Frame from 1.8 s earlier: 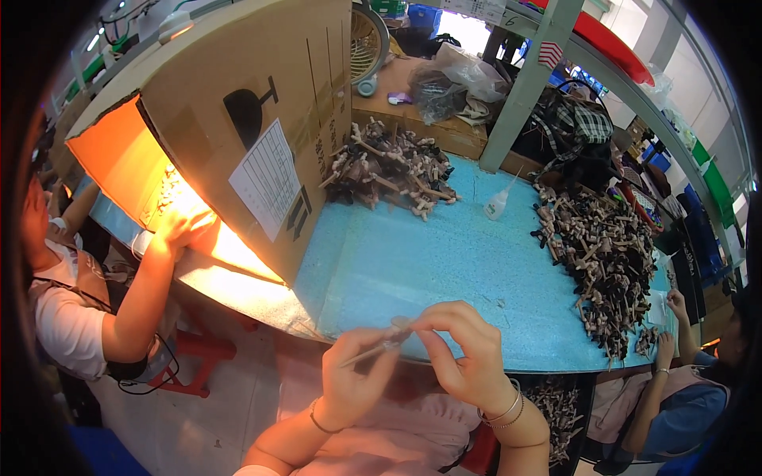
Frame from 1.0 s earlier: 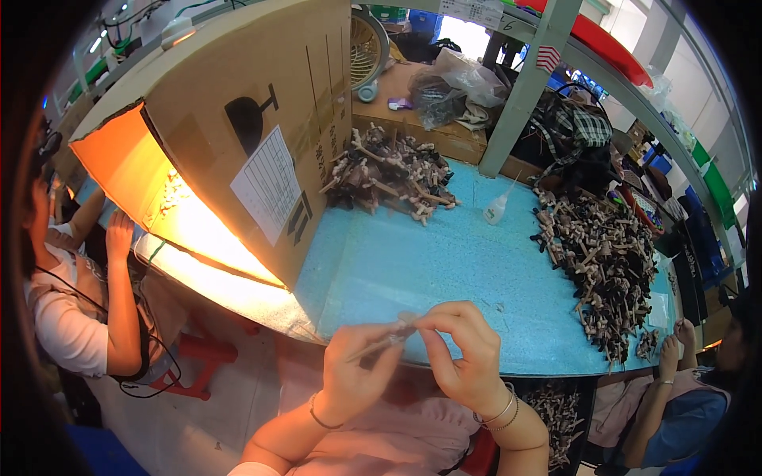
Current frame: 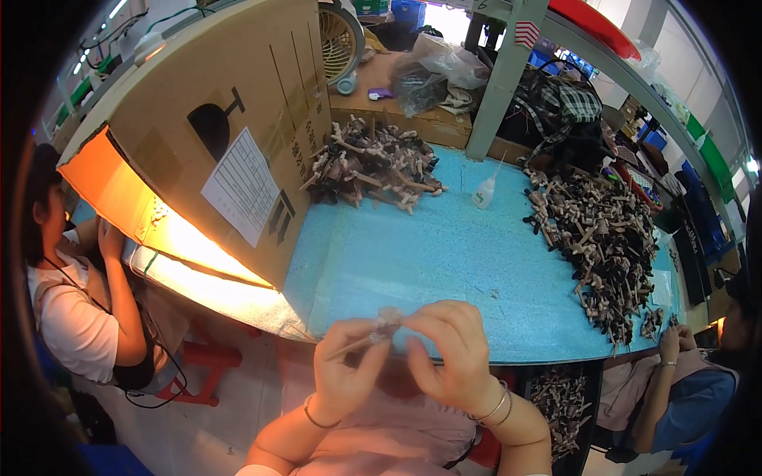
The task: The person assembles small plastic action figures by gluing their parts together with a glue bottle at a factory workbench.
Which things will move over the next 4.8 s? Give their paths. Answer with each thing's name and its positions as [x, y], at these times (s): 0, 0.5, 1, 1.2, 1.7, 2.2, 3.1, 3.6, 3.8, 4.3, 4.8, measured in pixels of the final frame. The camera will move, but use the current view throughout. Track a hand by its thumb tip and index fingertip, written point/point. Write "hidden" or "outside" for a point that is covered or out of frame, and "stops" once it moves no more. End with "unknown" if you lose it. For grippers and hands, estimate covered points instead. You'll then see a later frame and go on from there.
small plastic action figure with sword: [385, 326] [390, 323] [408, 321] [438, 324] [442, 350] [442, 336] [427, 353] [422, 349] [468, 320] hidden hidden
left hand: [384, 344]/[378, 327] [389, 337]/[382, 322] [406, 339]/[402, 319] [401, 350]/[413, 317] [419, 356]/[426, 322] [446, 382]/[428, 306] [413, 385]/[409, 305] [406, 378]/[406, 313] [407, 368]/[410, 318] [288, 323]/[285, 309] [354, 176]/[341, 159]
right hand: [415, 337]/[412, 323] [411, 350]/[409, 318] [415, 330]/[426, 303] [415, 356]/[443, 303] [432, 387]/[437, 322] [438, 362]/[436, 313] [422, 379]/[433, 328] [425, 381]/[431, 328] [469, 341]/[479, 300] [621, 244]/[638, 237] [476, 209]/[501, 188]

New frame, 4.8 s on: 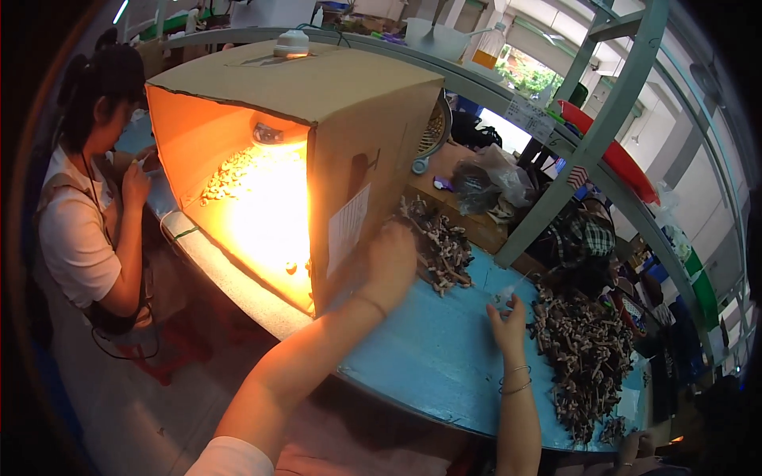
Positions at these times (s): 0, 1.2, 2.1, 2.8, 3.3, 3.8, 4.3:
white plastic glue bottle: [504, 300] [515, 365] [519, 429] [522, 422] [520, 422] [512, 433] [516, 429]
small headless plastic action figure: hidden [405, 341] [414, 381] [412, 381] stops
left hand: [407, 249]/[402, 231] [408, 353]/[406, 335] [407, 388]/[405, 378] unknown
right hand: [489, 307]/[513, 295] [518, 367]/[510, 361] [487, 454]/[515, 428] [483, 446]/[507, 421] [485, 442]/[511, 423] [479, 465]/[502, 436] [475, 463]/[507, 432]

